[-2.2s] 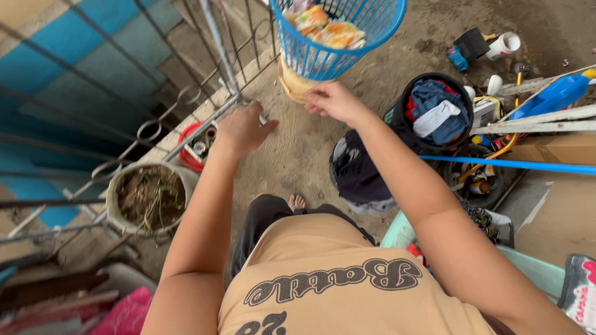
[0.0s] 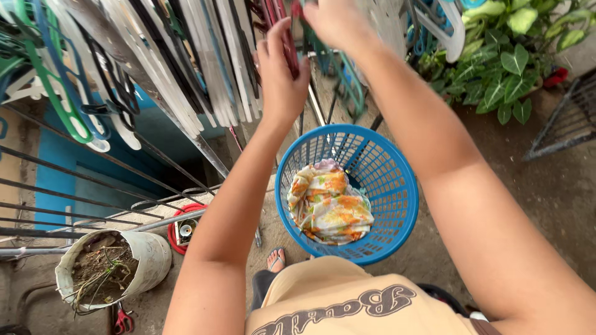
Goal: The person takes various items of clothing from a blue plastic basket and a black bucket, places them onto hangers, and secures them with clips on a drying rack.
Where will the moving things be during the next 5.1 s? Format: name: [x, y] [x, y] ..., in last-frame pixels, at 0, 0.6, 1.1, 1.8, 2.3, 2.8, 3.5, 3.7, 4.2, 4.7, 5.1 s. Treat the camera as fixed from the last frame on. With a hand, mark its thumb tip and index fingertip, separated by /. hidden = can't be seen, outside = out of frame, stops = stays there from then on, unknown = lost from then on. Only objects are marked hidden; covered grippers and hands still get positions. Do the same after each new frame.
green plastic clip hanger: [337, 58] [380, 155] [341, 167] [336, 164] stops
orange floral cloth: [331, 205] [331, 205] [331, 205] [331, 205] [310, 183] [321, 196] [393, 196] [387, 189] [393, 180] [390, 196] [360, 198]
bunch of maroon hangers: [279, 33] [306, 73] [320, 83] hidden hidden hidden hidden hidden hidden hidden hidden
left hand: [303, 61]/[284, 18] [287, 45]/[304, 45] [315, 60]/[317, 70] [284, 187]/[284, 176] [310, 222]/[311, 212] [303, 221]/[297, 199] [346, 161]/[351, 156] [384, 131]/[388, 128] [334, 153]/[330, 154] [376, 158]/[380, 162] [329, 181]/[330, 178]
right hand: [313, 8]/outside [384, 132]/[372, 121] [355, 121]/[344, 114] [350, 166]/[353, 160] [331, 224]/[329, 214] [340, 195]/[334, 190] [438, 146]/[437, 143] [416, 165]/[420, 145] [428, 153]/[424, 143] [416, 170]/[404, 166] [363, 221]/[359, 216]

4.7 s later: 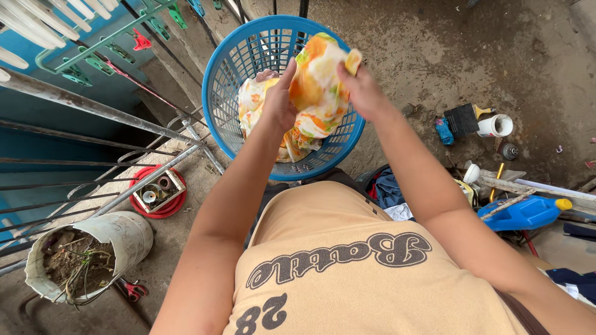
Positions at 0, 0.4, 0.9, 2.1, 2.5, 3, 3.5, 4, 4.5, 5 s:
orange floral cloth: [303, 98] [283, 114] [251, 145] [249, 133] [227, 145] [228, 136] [290, 107] [255, 92] [259, 99] [212, 128]
left hand: [292, 63]/[306, 70] [258, 108]/[261, 105] [189, 147]/[192, 142] [216, 147]/[209, 138] [126, 128]/[132, 127] [41, 120]/[38, 114] [269, 82]/[270, 61] [132, 59]/[135, 45] [197, 77]/[178, 62] [148, 90]/[162, 98]
right hand: [339, 64]/[328, 65] [307, 141]/[304, 137] [261, 161]/[259, 154] [264, 170]/[257, 163] [272, 135]/[269, 136] [374, 121]/[381, 112] [314, 91]/[322, 88] [367, 79]/[366, 73] [418, 27]/[418, 20] [235, 66]/[239, 63]

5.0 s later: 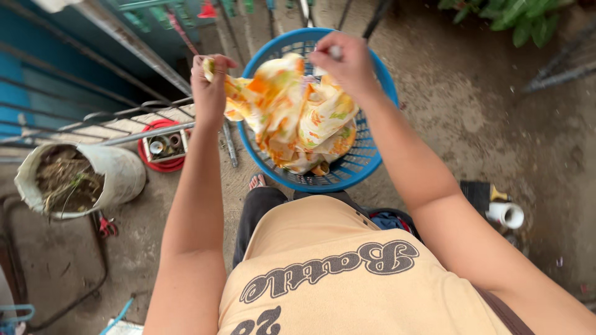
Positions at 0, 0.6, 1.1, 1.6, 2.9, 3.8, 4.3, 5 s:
green plastic clip hanger: [191, 7] [191, 7] [239, 22] [251, 22] [233, 25] [250, 47] [253, 41] [278, 24]
orange floral cloth: [293, 114] [255, 127] [248, 126] [258, 125] [277, 119] [282, 125] [282, 126] [274, 116]
left hand: [221, 56]/[229, 67] [181, 92]/[191, 88] [170, 97]/[179, 98] [179, 84]/[188, 86] [264, 90]/[262, 95] [265, 79]/[263, 80] [266, 70]/[268, 75] [289, 176]/[295, 171]
right hand: [311, 56]/[316, 54] [181, 54]/[194, 22] [185, 69]/[187, 58] [193, 78]/[193, 61] [272, 44]/[266, 32] [252, 51]/[248, 56] [261, 58]/[259, 48] [308, 95]/[294, 85]

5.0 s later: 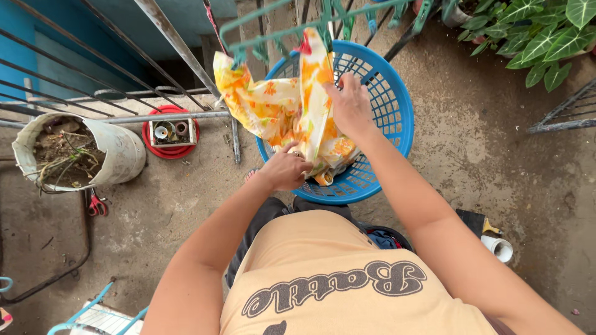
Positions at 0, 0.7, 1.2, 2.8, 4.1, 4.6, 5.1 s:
green plastic clip hanger: [321, 20] [321, 20] hidden [263, 22] [201, 8] [237, 22] [242, 35]
orange floral cloth: [296, 114] [297, 91] [269, 98] [299, 104] [273, 88] [278, 89] [289, 108]
left hand: [299, 177]/[306, 173] [309, 148]/[299, 149] [267, 120]/[265, 127] [267, 53]/[269, 50] [300, 129]/[291, 142] [283, 117]/[280, 127] [265, 76]/[274, 78]
right hand: [336, 98]/[323, 86] [370, 101]/[365, 94] unknown

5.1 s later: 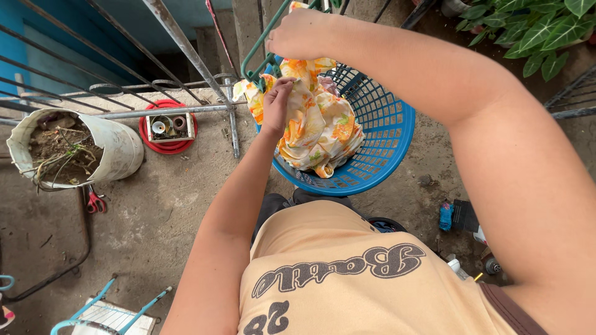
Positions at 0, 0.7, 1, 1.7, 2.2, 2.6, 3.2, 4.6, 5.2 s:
green plastic clip hanger: [270, 42] [270, 52] [271, 47] [264, 44] [268, 45] [271, 59] [415, 3] stops
orange floral cloth: [312, 119] [313, 119] [313, 117] [306, 117] [304, 120] [307, 125] [306, 116] [254, 74] [352, 97]
pink cloth with elastic edge: [328, 86] [328, 86] [328, 86] [328, 86] [328, 86] [328, 86] hidden [345, 81] [415, 86]
left hand: [289, 85]/[298, 87] [295, 83]/[297, 84] [291, 76]/[295, 70] [315, 193]/[307, 178] [304, 152]/[301, 148] [275, 98]/[283, 92] [266, 96]/[257, 90] [304, 153]/[305, 144] [393, 88]/[392, 71]
right hand: [289, 47]/[282, 44] [294, 63]/[295, 57] [294, 61]/[296, 56] [280, 61]/[269, 40] [281, 59]/[280, 41] [275, 74]/[276, 66] [303, 67]/[296, 51] [358, 111]/[359, 106] [417, 70]/[419, 80]

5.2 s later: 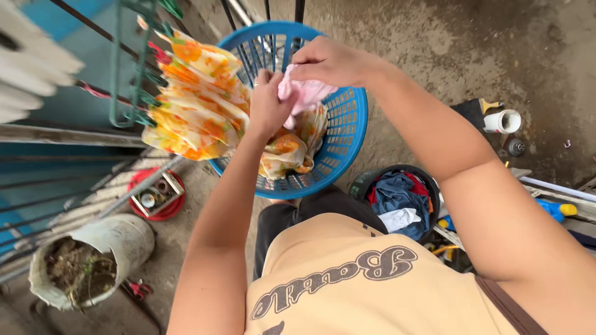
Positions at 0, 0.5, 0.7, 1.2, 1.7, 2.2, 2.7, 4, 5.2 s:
pink cloth with elastic edge: [303, 91] [346, 78] [332, 98] [325, 89] [321, 104] [306, 127] [385, 83] [380, 84] [253, 150]
left hand: [296, 96]/[287, 81] [274, 88]/[278, 95] [300, 91]/[298, 95] [285, 113]/[288, 103] [304, 71]/[302, 72] [310, 93]/[314, 89] [282, 123]/[286, 112] [263, 111]/[265, 105] [229, 120]/[237, 113]
right hand: [294, 77]/[305, 82] outside [397, 50]/[393, 33] [353, 72]/[350, 67] [390, 95]/[376, 76] [315, 106]/[312, 91] [479, 35]/[482, 29] outside [184, 47]/[185, 46]

